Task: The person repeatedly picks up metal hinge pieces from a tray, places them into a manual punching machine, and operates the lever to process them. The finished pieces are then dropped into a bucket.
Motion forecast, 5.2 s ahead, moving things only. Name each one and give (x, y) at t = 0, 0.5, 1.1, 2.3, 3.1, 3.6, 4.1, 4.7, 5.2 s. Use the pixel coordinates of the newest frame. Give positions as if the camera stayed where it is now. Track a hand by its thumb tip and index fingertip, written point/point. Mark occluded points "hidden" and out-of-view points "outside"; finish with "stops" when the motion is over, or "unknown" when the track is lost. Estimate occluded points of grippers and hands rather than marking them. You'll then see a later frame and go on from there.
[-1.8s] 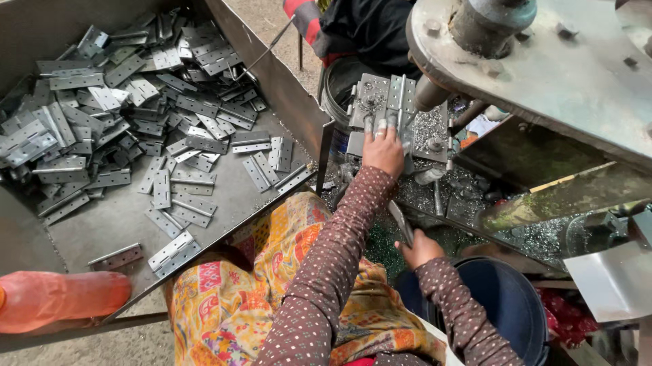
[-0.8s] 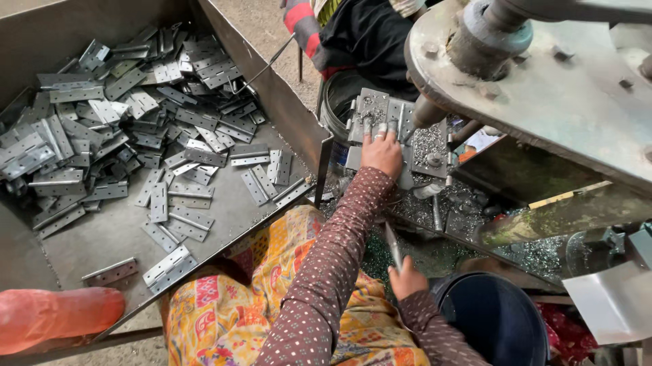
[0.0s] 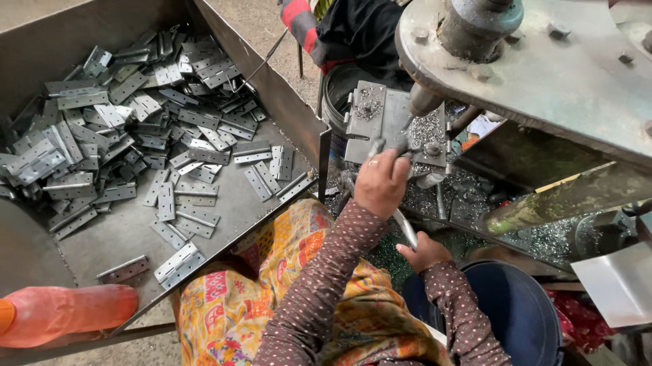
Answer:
metal lever handle: (403, 225) (403, 228) (403, 229) (406, 230) (393, 239) (395, 238) (398, 231) (404, 215) (409, 212)
perforated steel hinge leaf: (399, 148) (391, 147) (392, 149) (396, 148) (391, 133) (396, 126) (395, 110) stops
perforated steel hinge leaf: (262, 181) (262, 181) (262, 181) (262, 181) (262, 181) (262, 181) (262, 181) (245, 161) (255, 185)
left hand: (406, 162)/(404, 159) (394, 173)/(387, 159) (400, 178)/(389, 167) (405, 165)/(390, 152) (389, 151)/(386, 147) (392, 156)/(389, 151) (392, 155)/(391, 155) (270, 180)/(259, 150) (251, 188)/(252, 174)

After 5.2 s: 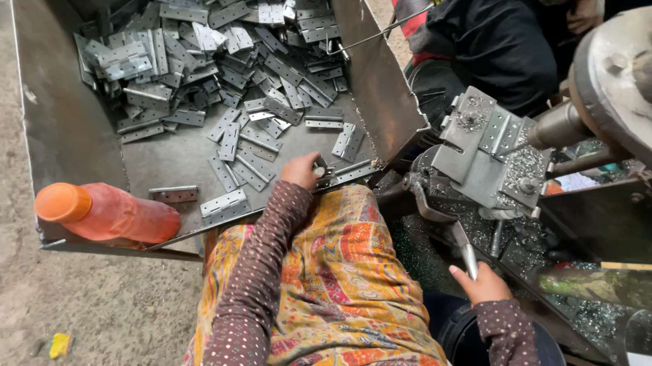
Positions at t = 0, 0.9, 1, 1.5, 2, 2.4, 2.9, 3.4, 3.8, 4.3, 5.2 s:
metal lever handle: (464, 244) (452, 251) (451, 251) (452, 256) (438, 252) (433, 263) (451, 258) (439, 260) (427, 263) (433, 266) (452, 257)
perforated steel hinge leaf: (501, 133) (501, 133) (501, 133) (497, 136) (490, 125) (497, 135) (508, 138) (502, 123) (496, 126) hidden hidden
perforated steel hinge leaf: (321, 168) (476, 175) (481, 172) (480, 173) (474, 161) (480, 172) (487, 175) (481, 158) (473, 162) (479, 156) (473, 214)
left hand: (312, 167)/(317, 154) (489, 200)/(470, 175) (483, 190)/(471, 167) (475, 186)/(470, 170) (466, 191)/(459, 181) (468, 196)/(465, 186) (467, 209)/(467, 200) (465, 189)/(463, 184) (465, 193)/(462, 188) (468, 184)/(465, 181) (469, 236)/(472, 224)
right hand: (447, 269)/(464, 280) (439, 272)/(460, 277) (439, 273)/(461, 279) (445, 273)/(464, 277) (430, 278)/(445, 279) (430, 279)/(446, 277) (440, 279)/(461, 286) (433, 280)/(448, 279) (429, 278)/(448, 275) (431, 282)/(451, 280) (437, 278)/(458, 283)

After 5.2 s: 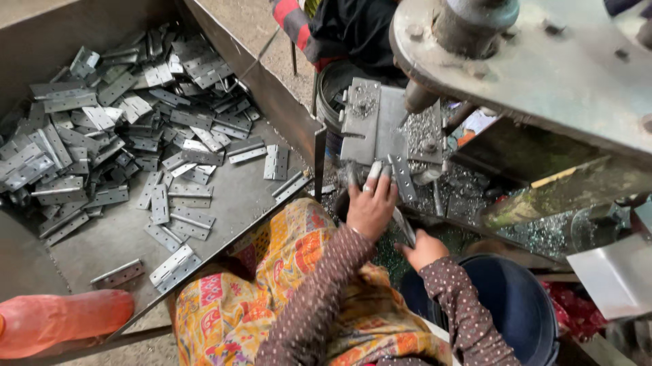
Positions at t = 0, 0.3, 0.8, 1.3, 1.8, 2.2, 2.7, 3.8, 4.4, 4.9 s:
metal lever handle: (402, 224) (400, 227) (402, 231) (395, 238) (401, 230) (398, 227) (407, 220) (397, 211) (396, 226) (387, 234)
perforated steel hinge leaf: (401, 179) (394, 142) (392, 155) (390, 144) (394, 130) (391, 118) (385, 105) stops
perforated steel hinge leaf: (160, 203) (160, 203) (160, 203) (160, 203) (160, 203) (160, 203) (160, 203) (193, 162) (373, 151) (378, 139)
left hand: (392, 200)/(391, 189) (403, 165)/(401, 161) (393, 179)/(385, 161) (388, 167)/(385, 154) (390, 151)/(388, 146) (387, 150)/(385, 148) (366, 157)/(363, 142) (204, 181)/(202, 170) (386, 179)/(376, 161) (378, 169)/(374, 158)
right hand: (395, 248)/(416, 245) (394, 248)/(413, 246) (396, 250)/(418, 248) (393, 258)/(408, 250) (394, 259)/(411, 251) (391, 257)/(408, 257) (395, 247)/(410, 245) (394, 235)/(409, 236) (387, 242)/(408, 238) (383, 251)/(398, 247)

